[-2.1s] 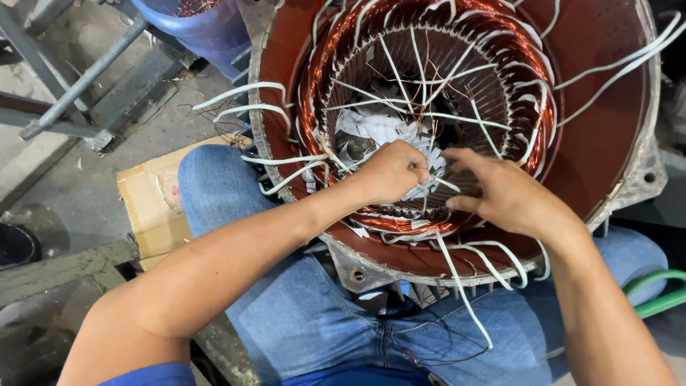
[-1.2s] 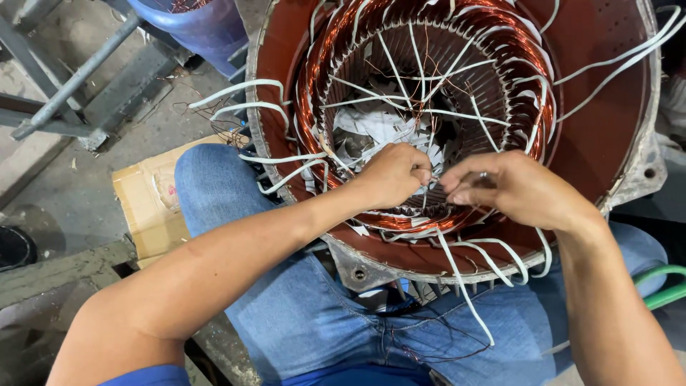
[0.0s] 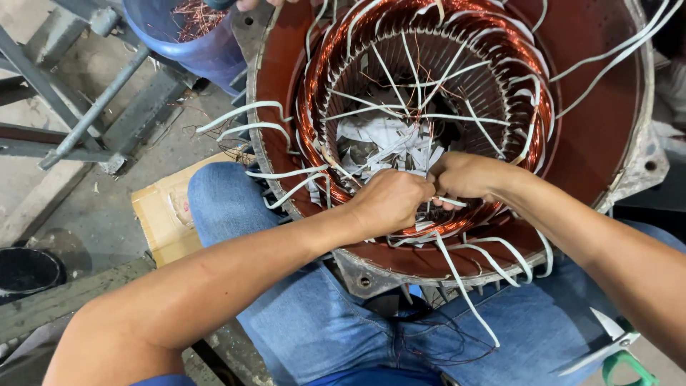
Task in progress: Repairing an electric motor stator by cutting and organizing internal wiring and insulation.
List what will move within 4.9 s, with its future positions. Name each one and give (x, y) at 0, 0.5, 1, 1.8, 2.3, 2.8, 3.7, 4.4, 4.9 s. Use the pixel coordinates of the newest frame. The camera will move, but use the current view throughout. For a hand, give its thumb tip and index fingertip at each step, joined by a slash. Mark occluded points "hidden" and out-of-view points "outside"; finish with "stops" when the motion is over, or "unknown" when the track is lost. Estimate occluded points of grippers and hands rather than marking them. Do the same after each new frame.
white-sleeved copper lead wire: (447, 200) (445, 186) (445, 185) (445, 182) (436, 183) (437, 176) (437, 189) (450, 184) (447, 191)
left hand: (414, 199)/(422, 204) (424, 184)/(427, 190) (429, 183)/(434, 189) (425, 181)/(430, 189) (425, 179)/(432, 187) (420, 178)/(426, 185) (420, 190)/(420, 198) (423, 188)/(429, 184) (421, 189)/(429, 194)
right hand: (448, 188)/(433, 189) (434, 232)/(425, 206) (431, 260)/(422, 203) (412, 238)/(415, 207) (438, 189)/(447, 189) (445, 200)/(440, 196) (436, 170)/(445, 183) (445, 228)/(443, 198) (433, 222)/(435, 193)

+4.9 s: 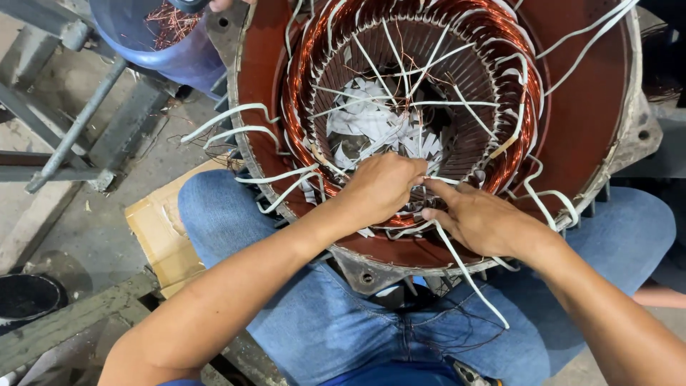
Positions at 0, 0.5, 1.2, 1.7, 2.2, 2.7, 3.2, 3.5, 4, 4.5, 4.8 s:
white-sleeved copper lead wire: (442, 180) (437, 179) (416, 173) (410, 180) (414, 175) (435, 171) (434, 174) (434, 172) (430, 176) (434, 178) (441, 183)
left hand: (415, 181)/(423, 185) (397, 189)/(426, 168) (406, 184)/(404, 191) (395, 184)/(394, 184) (402, 168)/(403, 173) (415, 177)/(424, 172) (421, 177)/(422, 182) (419, 176)/(421, 185) (419, 181)/(419, 190) (413, 187)/(413, 190) (413, 189)/(424, 187)
right hand: (430, 213)/(429, 183) (432, 217)/(434, 183) (430, 186)/(423, 184) (427, 188)/(424, 186) (433, 182)/(429, 186) (434, 190)/(424, 167) (434, 187)/(435, 155) (426, 203)/(424, 185) (440, 167)/(439, 172) (436, 175)/(438, 179) (451, 141)/(450, 137)

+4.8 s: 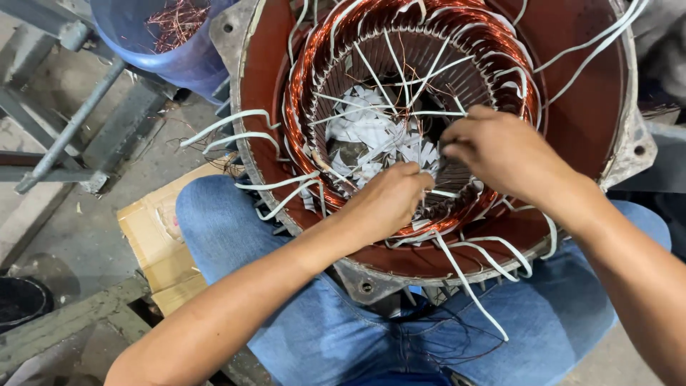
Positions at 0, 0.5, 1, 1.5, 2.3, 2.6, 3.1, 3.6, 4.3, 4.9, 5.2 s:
black and orange pliers: outside outside outside outside outside outside outside outside (591, 298) (488, 199) (458, 191)
white-sleeved copper lead wire: (442, 193) (448, 188) (433, 184) (440, 191) (438, 189) (435, 192) (436, 189) (447, 191) (443, 194) (419, 184) (410, 186)
left hand: (413, 198)/(424, 196) (424, 188)/(423, 196) (421, 191)/(424, 197) (419, 195)/(422, 203) (426, 185)/(426, 196) (426, 184)/(430, 193) (425, 194)/(425, 200) (394, 133)/(405, 123) (411, 192)/(417, 198) (405, 193)/(387, 200) (382, 187)/(384, 199)
right hand: (451, 151)/(450, 147) (438, 228)/(436, 206) (439, 175)/(449, 187) (436, 177)/(437, 178) (436, 220)/(431, 201) (438, 207)/(435, 206) (435, 170)/(445, 174) outside (574, 350)/(573, 329) (495, 240)/(513, 215) (463, 231)/(480, 210)

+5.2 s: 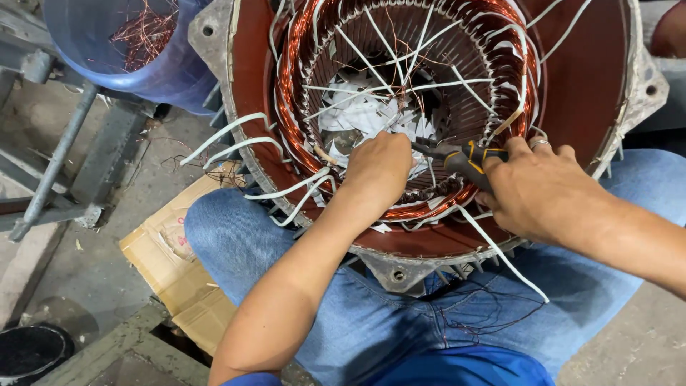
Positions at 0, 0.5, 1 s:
black and orange pliers: (475, 162) (472, 172) (540, 200)
white-sleeved copper lead wire: (420, 165) (422, 171) (453, 165)
left hand: (391, 171)/(395, 183) (393, 174)/(398, 186) (433, 172)/(428, 183)
right hand: (480, 201)/(493, 177) (482, 194)/(498, 194) (526, 200)/(529, 202)

